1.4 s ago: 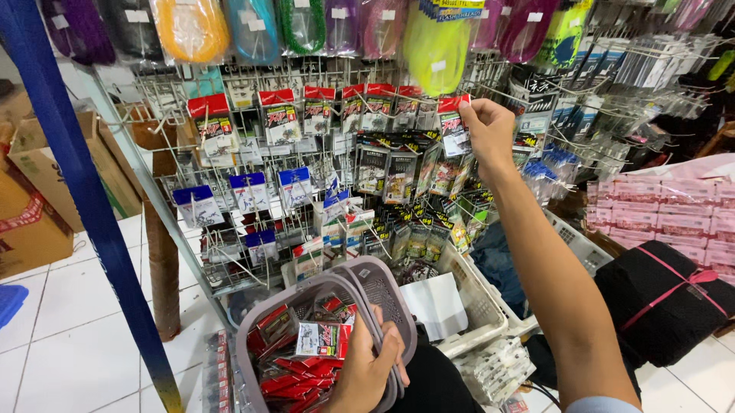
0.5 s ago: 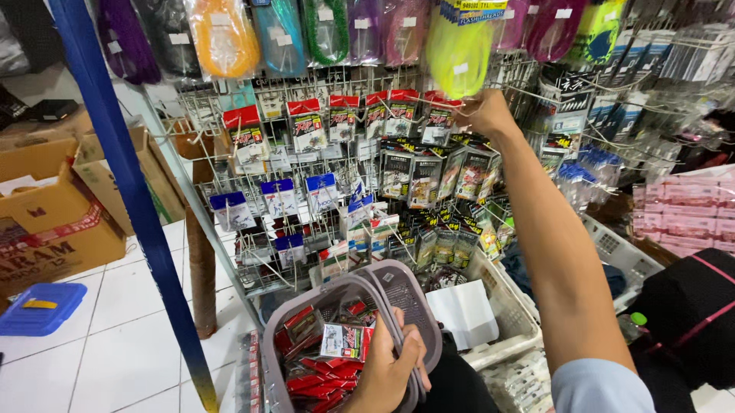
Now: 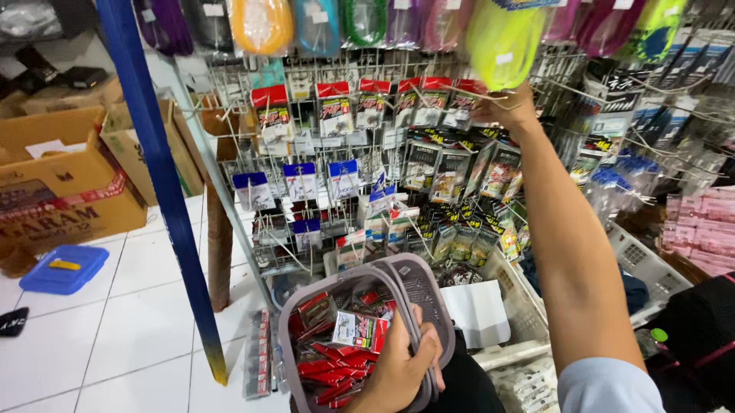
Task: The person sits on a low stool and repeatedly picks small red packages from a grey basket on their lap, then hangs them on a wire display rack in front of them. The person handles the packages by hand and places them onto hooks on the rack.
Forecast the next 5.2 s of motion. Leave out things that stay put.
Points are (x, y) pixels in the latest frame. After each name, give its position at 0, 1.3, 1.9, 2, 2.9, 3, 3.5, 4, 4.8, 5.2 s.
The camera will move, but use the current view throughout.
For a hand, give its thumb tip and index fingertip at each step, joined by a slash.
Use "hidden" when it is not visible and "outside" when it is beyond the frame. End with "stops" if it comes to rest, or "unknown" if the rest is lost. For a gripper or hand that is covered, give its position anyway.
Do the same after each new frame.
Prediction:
grey plastic basket: (365, 335) (361, 334) (364, 330) (360, 329) (356, 311) (356, 311) (359, 306) (358, 308) (366, 317) (366, 323)
small red-topped hook packet: (361, 330) (357, 329) (374, 303) (386, 297) (388, 291) (389, 292) (386, 294) (386, 292) (495, 206) (540, 127)
left hand: (434, 329)/(425, 331) (431, 331)/(427, 327) (432, 333)/(425, 331) (427, 334)/(423, 328) (399, 316)/(394, 310) (400, 316)/(395, 311) (395, 313)/(391, 306) (391, 309)/(392, 303) (409, 309)/(408, 312) (414, 312)/(411, 316)
right hand: (469, 86)/(477, 86) (370, 336)/(367, 304) (377, 303)/(379, 296) (384, 292)/(390, 283) (388, 306)/(386, 275) (390, 307)/(387, 276) (396, 307)/(389, 279) (393, 299)/(391, 284) (508, 192)/(507, 192) (556, 105)/(556, 110)

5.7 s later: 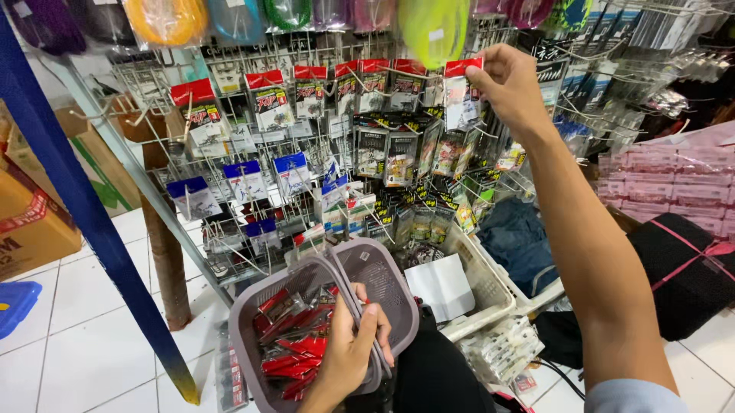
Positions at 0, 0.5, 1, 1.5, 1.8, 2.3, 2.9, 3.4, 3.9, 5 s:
small red-topped hook packet: (462, 94) (466, 94) (458, 99) (441, 103) (420, 94) (410, 85) (401, 96) stops
left hand: (373, 305)/(373, 305) (376, 306)/(375, 305) (378, 306)/(377, 306) (382, 309)/(381, 305) (382, 309)/(382, 305) (385, 310)/(384, 312) (388, 313)/(387, 313) (386, 316)/(384, 317) (388, 315)/(385, 314) (389, 315)/(389, 312)
right hand: (469, 71)/(473, 66) (471, 68)/(469, 66) (461, 74)/(462, 72) (440, 77)/(445, 77) (428, 76)/(432, 67) (427, 63)/(424, 58) (454, 188)/(448, 190) (330, 314)/(326, 298) (321, 299)/(319, 301) (322, 299)/(323, 297)

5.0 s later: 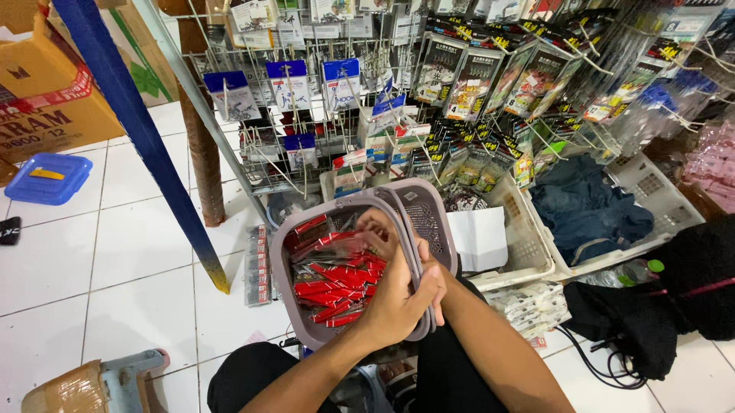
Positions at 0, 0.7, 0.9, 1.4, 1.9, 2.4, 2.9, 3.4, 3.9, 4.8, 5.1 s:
small red-topped hook packet: (359, 243) (441, 225) (441, 226) (419, 216) (422, 227) (444, 173) (523, 45) (507, 37) (495, 22) outside outside
right hand: (357, 231)/(358, 229) (434, 200)/(423, 195) (459, 190)/(423, 192) (411, 213)/(400, 177) (408, 208)/(419, 195) (449, 157)/(458, 141) (547, 3)/outside outside outside outside outside

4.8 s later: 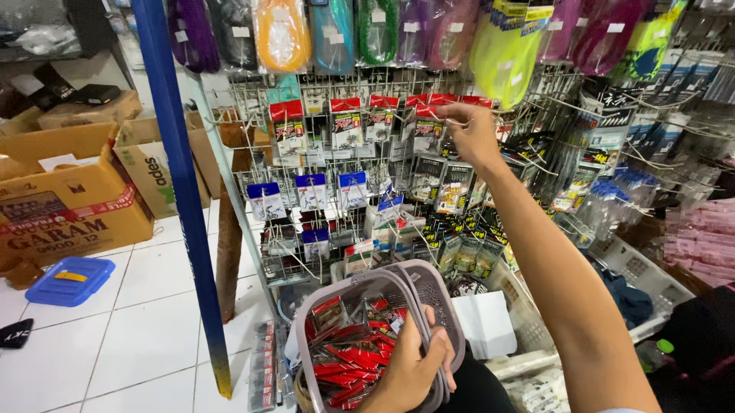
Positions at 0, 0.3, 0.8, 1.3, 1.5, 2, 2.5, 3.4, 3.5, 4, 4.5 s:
small red-topped hook packet: (428, 128) (412, 121) stops
small red-topped hook packet: hidden hidden hidden hidden hidden hidden hidden (409, 300) (428, 293) (435, 287) (439, 283)
right hand: (449, 127)/(435, 111) (429, 128)/(419, 114) (430, 126)/(426, 100) (464, 226)/(471, 220) (437, 288)/(434, 295) (380, 317)/(374, 310) (369, 333)/(365, 310) (402, 290)/(404, 289) (421, 282)/(417, 280) (443, 266)/(422, 270) (439, 266)/(415, 261)

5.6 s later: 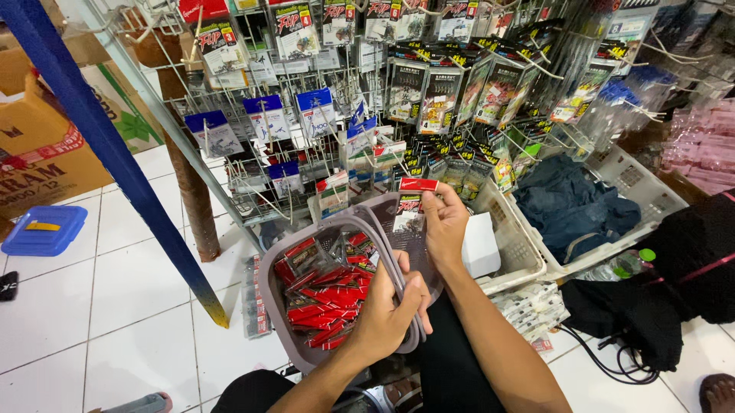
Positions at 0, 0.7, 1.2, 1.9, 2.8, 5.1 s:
grey plastic basket: (350, 281) (350, 282) (350, 283) (348, 281) (339, 289) (351, 261)
small red-topped hook packet: (412, 206) (457, 98) (452, 32) (422, 34) (403, 17) (397, 0)
left hand: (416, 277)/(411, 276) (416, 276)/(412, 276) (416, 274)/(412, 272) (413, 272)/(411, 270) (412, 272)/(402, 277) (417, 257)/(412, 262)
right hand: (427, 193)/(422, 189) (470, 74)/(467, 75) outside/(459, 9) (438, 9)/(435, 15) (421, 1)/(421, 8) (370, 254)/(382, 253)

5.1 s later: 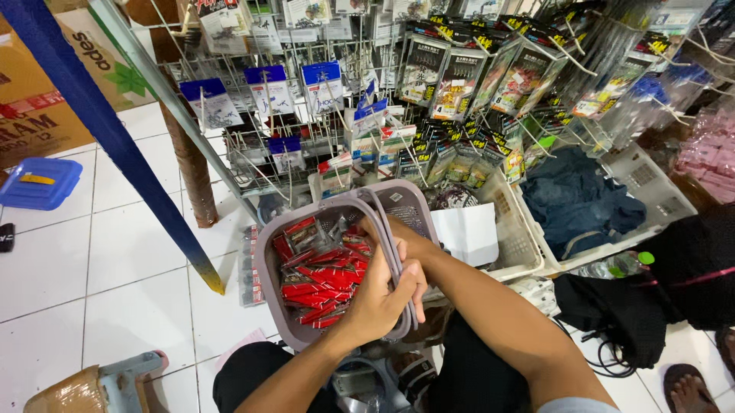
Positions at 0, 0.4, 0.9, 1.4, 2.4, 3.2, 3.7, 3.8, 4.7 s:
grey plastic basket: (347, 264) (351, 266) (348, 270) (348, 268) (352, 268) (352, 269) (353, 256) (352, 254) (357, 250)
small red-topped hook packet: (358, 233) (365, 233) (400, 203) (440, 162) (425, 172) (486, 130) (680, 37) (681, 32) (649, 11)
left hand: (414, 266)/(409, 270) (417, 271)/(409, 274) (409, 264)/(402, 269) (412, 265)/(405, 269) (415, 265)/(406, 268) (417, 262)/(408, 264) stops
right hand: (367, 242)/(379, 242) (378, 226)/(371, 223) (408, 195)/(395, 195) (454, 198)/(453, 174) (426, 177)/(411, 156) (490, 128)/(522, 125) (701, 13)/(703, 6) (699, 5)/(703, 1) outside

